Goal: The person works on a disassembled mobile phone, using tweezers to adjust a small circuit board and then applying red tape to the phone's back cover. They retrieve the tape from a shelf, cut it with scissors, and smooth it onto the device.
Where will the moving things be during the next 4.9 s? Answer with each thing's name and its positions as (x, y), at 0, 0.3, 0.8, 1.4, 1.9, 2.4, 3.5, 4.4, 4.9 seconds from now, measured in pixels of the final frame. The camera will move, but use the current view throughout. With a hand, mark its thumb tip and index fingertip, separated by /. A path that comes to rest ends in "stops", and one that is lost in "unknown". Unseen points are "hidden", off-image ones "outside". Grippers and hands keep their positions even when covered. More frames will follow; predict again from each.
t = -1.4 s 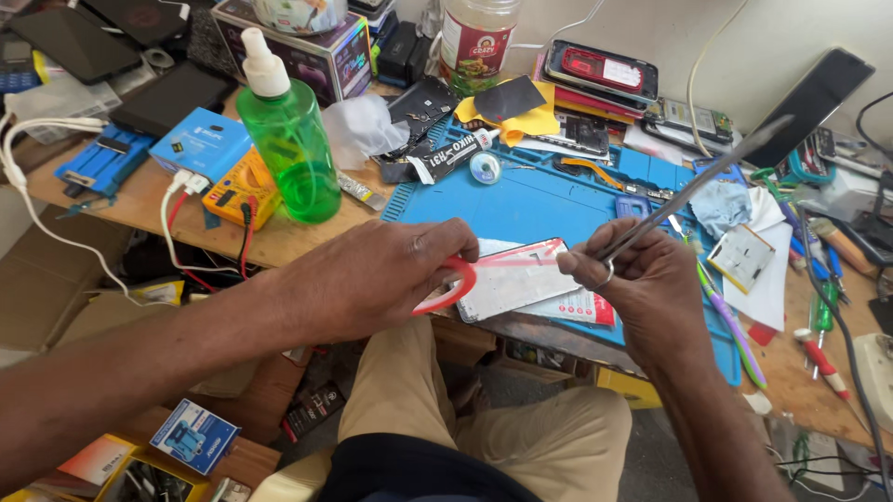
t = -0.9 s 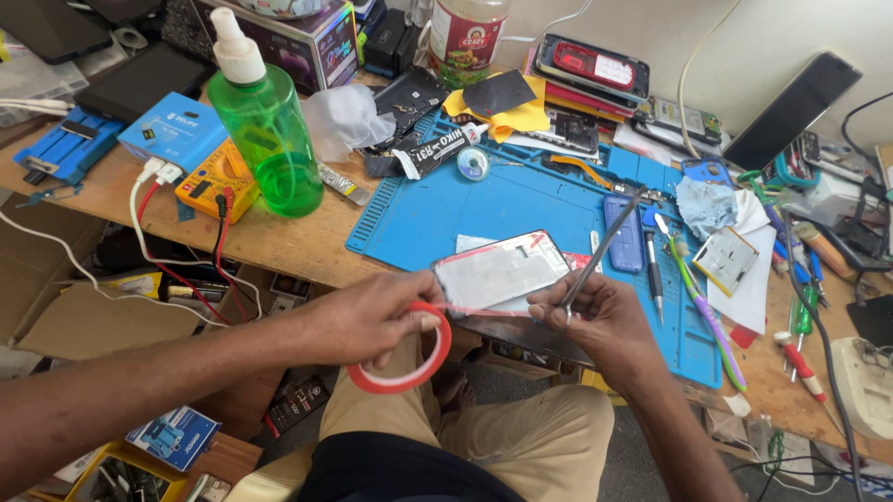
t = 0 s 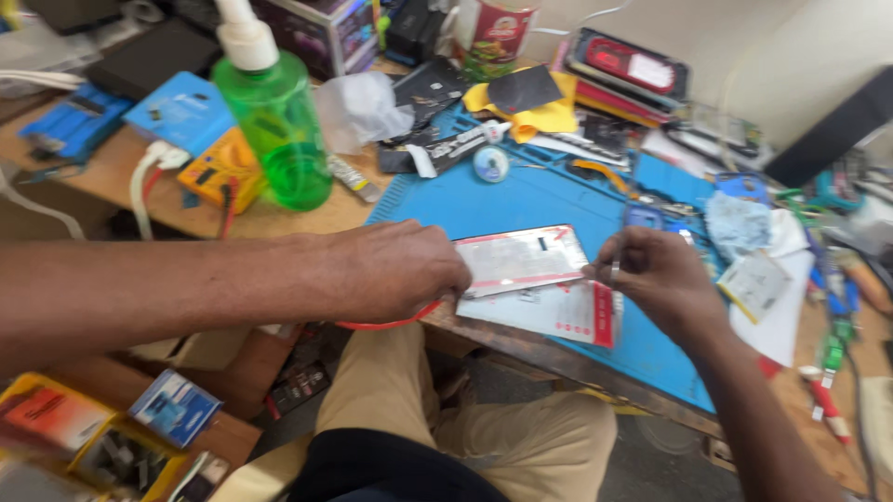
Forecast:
red tape roll: (388, 307) (390, 305) (388, 301) (385, 309) (383, 309) (382, 312) (379, 314) (378, 318) (370, 317)
metal scissors: (617, 244) (618, 226) (603, 222) (600, 224) (607, 220) (606, 222) (578, 231) (572, 228) (606, 263)
left hand: (443, 298)/(452, 296) (450, 300)/(479, 292) (428, 302)/(482, 278) (428, 295)/(457, 300) (429, 296)/(455, 298) (433, 298)/(451, 300) (435, 298)/(454, 299) (435, 303)/(450, 298) (428, 300)/(434, 301)

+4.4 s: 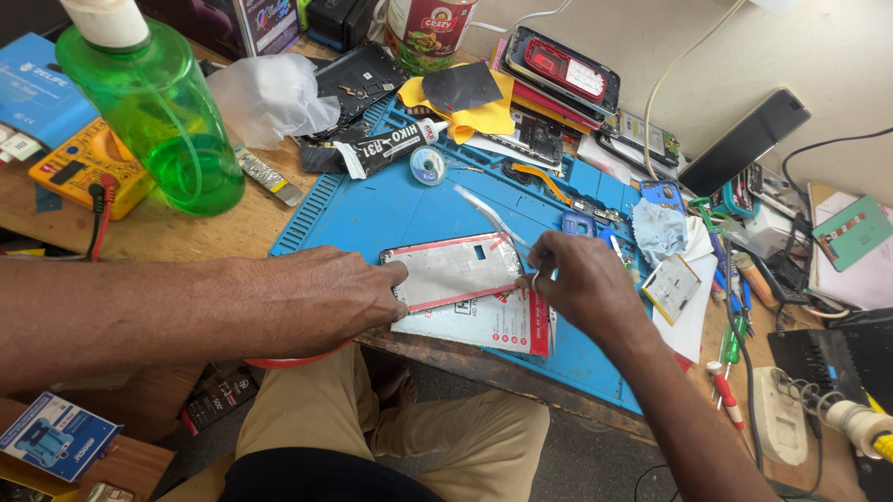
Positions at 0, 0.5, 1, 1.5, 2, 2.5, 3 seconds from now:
red tape roll: (297, 343) (286, 343) (293, 342) (312, 328) (308, 289) (331, 273) (335, 271)
metal scissors: (508, 237) (539, 276) (437, 316) (491, 358) (450, 381) (441, 381) (436, 382)
left hand: (363, 323)/(380, 316) (355, 322)/(362, 322) (362, 325)/(371, 318) (368, 307)/(383, 306) (365, 303)/(389, 309) (386, 301)/(390, 300) (390, 298)/(401, 300)
right hand: (534, 281)/(536, 265) (529, 301)/(539, 289) (429, 344)/(424, 313) (488, 413)/(533, 381) (456, 448)/(512, 428) (430, 454)/(503, 447) (416, 459)/(501, 451)

